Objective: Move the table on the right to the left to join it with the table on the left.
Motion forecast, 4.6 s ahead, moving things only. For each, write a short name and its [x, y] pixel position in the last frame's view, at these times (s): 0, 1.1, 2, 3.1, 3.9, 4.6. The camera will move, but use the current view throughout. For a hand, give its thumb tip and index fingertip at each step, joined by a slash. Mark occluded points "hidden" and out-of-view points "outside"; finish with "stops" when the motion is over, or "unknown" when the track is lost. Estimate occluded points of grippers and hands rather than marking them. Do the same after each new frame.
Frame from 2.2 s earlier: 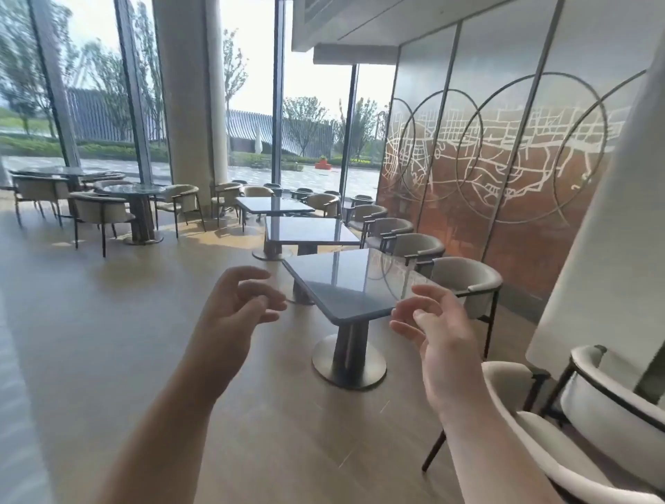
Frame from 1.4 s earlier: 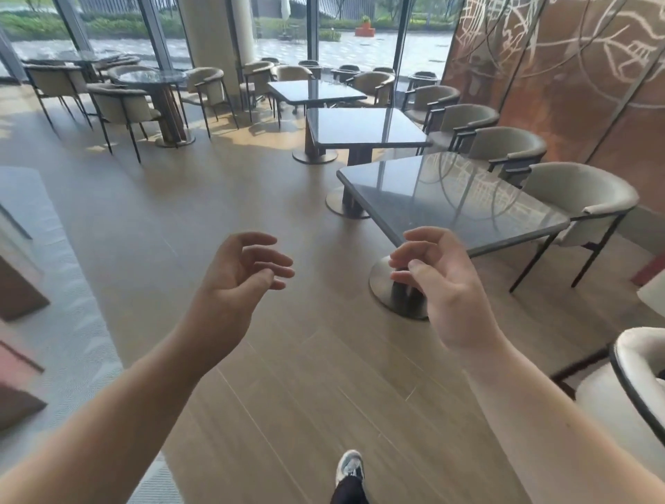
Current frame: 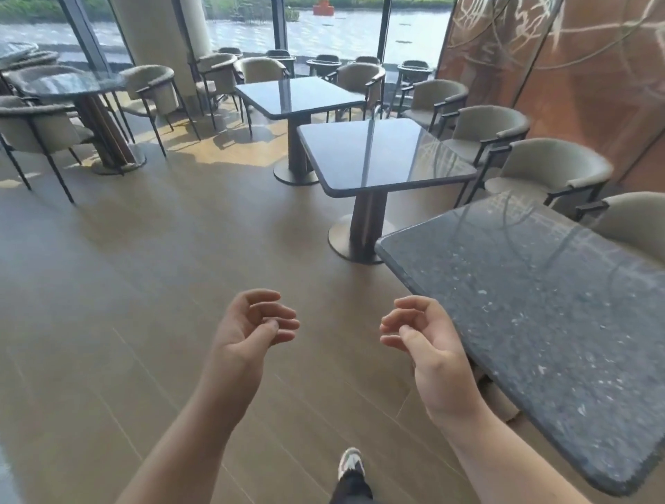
square dark gray speckled stone pedestal table: [545, 307] [545, 307] [545, 307] [517, 293] [508, 282] [502, 272]
left hand: [267, 324]/[277, 302] [274, 162]/[281, 153] [372, 195]/[382, 195] [387, 244]/[387, 246] [385, 243]/[384, 251] [388, 224]/[386, 233]
right hand: [401, 328]/[396, 308] [325, 180]/[324, 170] [387, 236]/[392, 232] [393, 254]/[386, 254] [398, 250]/[389, 252] [396, 244]/[394, 251]

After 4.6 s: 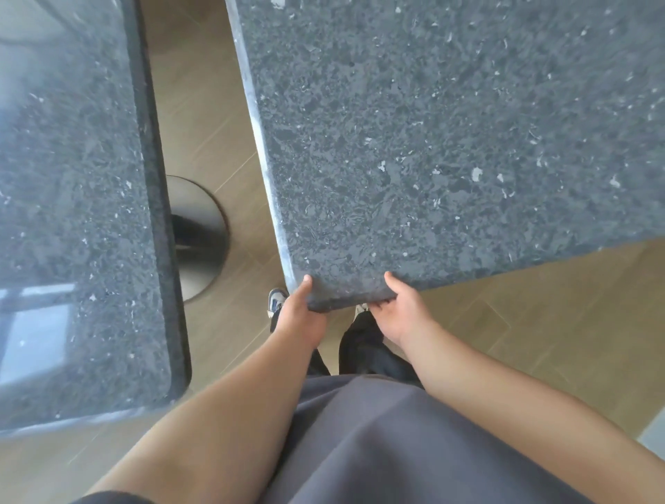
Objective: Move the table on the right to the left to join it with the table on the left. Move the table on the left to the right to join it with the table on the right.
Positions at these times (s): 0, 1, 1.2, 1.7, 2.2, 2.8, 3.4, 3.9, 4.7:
square dark gray speckled stone pedestal table: [473, 94] [460, 95] [452, 98] [443, 100] [448, 105] [444, 101] [429, 95] [413, 78] [413, 78]
left hand: [318, 276]/[324, 278] [298, 270]/[304, 279] [263, 257]/[267, 266] [322, 251]/[341, 263] [325, 252]/[341, 263] [280, 244]/[297, 252] [284, 268]/[290, 270] [398, 282]/[406, 274] outside
right hand: [380, 274]/[376, 275] [373, 260]/[360, 262] [338, 257]/[325, 258] [390, 255]/[375, 262] [412, 252]/[395, 255] [368, 252]/[352, 254] [360, 273]/[352, 279] [562, 333]/[557, 324] outside

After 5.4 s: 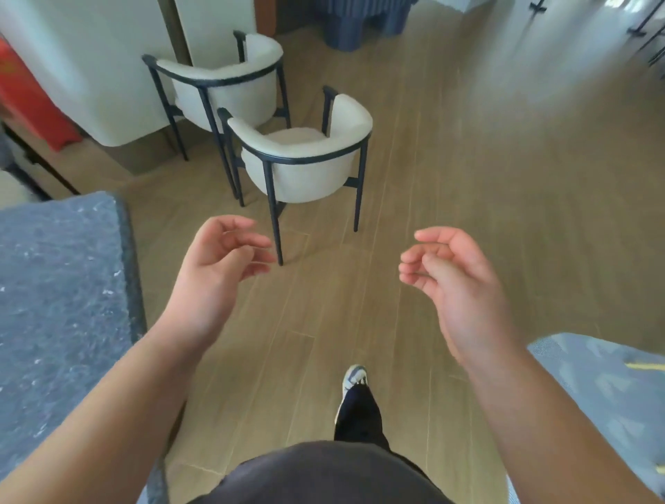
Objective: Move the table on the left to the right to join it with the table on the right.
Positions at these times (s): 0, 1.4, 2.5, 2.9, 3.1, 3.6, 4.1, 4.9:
left hand: [244, 255]/[253, 230] outside outside outside outside outside outside outside
right hand: [426, 260]/[413, 241] outside outside outside outside outside outside outside

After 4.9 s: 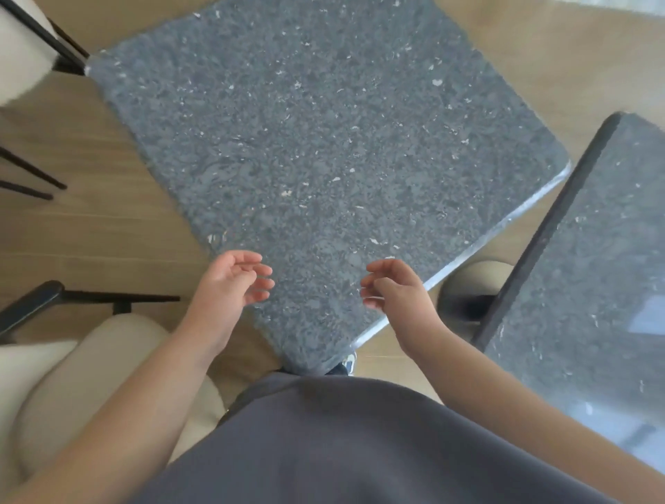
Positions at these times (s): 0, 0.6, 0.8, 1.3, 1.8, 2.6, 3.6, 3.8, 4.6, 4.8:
square dark gray speckled stone pedestal table: [322, 146] [322, 146] [322, 146] [348, 147] [337, 140] [351, 156] [345, 154] [346, 156] [353, 168] [357, 175]
left hand: [247, 276]/[260, 264] [264, 387]/[270, 369] [284, 413]/[286, 398] [283, 341]/[290, 339] [292, 332]/[288, 340] [375, 358]/[376, 358] [380, 348]/[384, 356] [390, 350]/[394, 359] [411, 353]/[415, 359] [404, 365]/[405, 369]
right hand: [382, 289]/[368, 272] [395, 350]/[381, 344] [389, 379]/[377, 372] [309, 349]/[312, 350] [313, 354]/[311, 352] [404, 368]/[400, 359] [398, 368]/[391, 368] [408, 369]/[400, 369] [432, 369]/[421, 369] [433, 371]/[424, 372]

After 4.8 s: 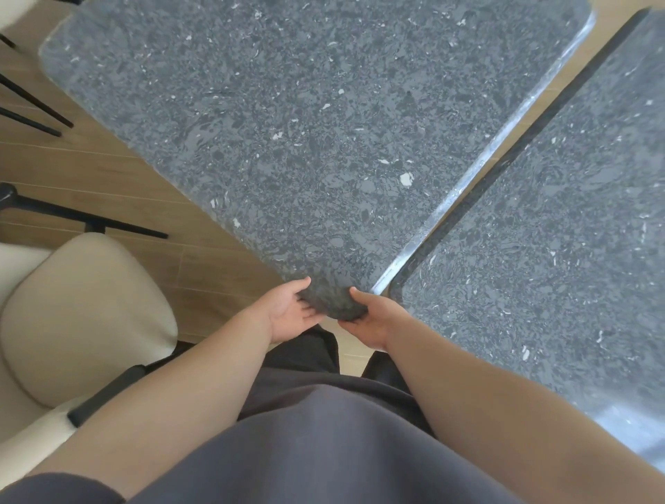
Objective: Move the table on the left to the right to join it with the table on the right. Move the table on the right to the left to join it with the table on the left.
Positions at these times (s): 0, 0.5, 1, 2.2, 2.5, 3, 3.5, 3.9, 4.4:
square dark gray speckled stone pedestal table: [322, 99] [339, 63] stops
left hand: [314, 281]/[322, 291] [256, 262]/[273, 263] [65, 156]/[90, 129] outside outside outside outside outside outside
right hand: [345, 291]/[343, 297] [346, 287]/[340, 281] [260, 115]/[248, 105] outside outside outside outside outside outside

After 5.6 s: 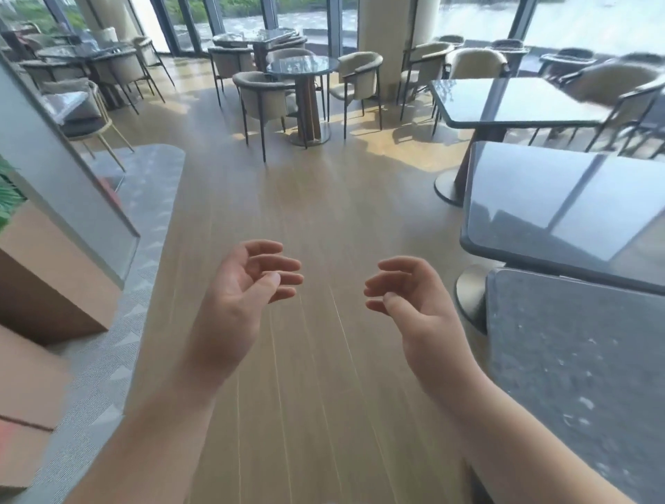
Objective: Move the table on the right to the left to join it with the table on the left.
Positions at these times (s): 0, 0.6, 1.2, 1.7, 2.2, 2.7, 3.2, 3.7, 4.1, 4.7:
square dark gray speckled stone pedestal table: [608, 395] [608, 395] [608, 395] [608, 395] outside outside outside outside outside outside
left hand: [271, 273]/[279, 251] [393, 174]/[403, 166] [475, 233]/[486, 236] [483, 266]/[481, 274] [501, 279]/[489, 295] [503, 290]/[497, 299] [503, 289]/[495, 301] [503, 288]/[494, 300] [506, 283]/[498, 290] [506, 276]/[499, 288]
right hand: [392, 299]/[381, 274] [449, 215]/[452, 198] [492, 264]/[502, 258] [487, 296]/[492, 295] [508, 320]/[499, 319] [511, 333]/[505, 332] [513, 333]/[505, 336] [512, 332]/[504, 335] [512, 326]/[504, 327] [512, 318]/[503, 315]

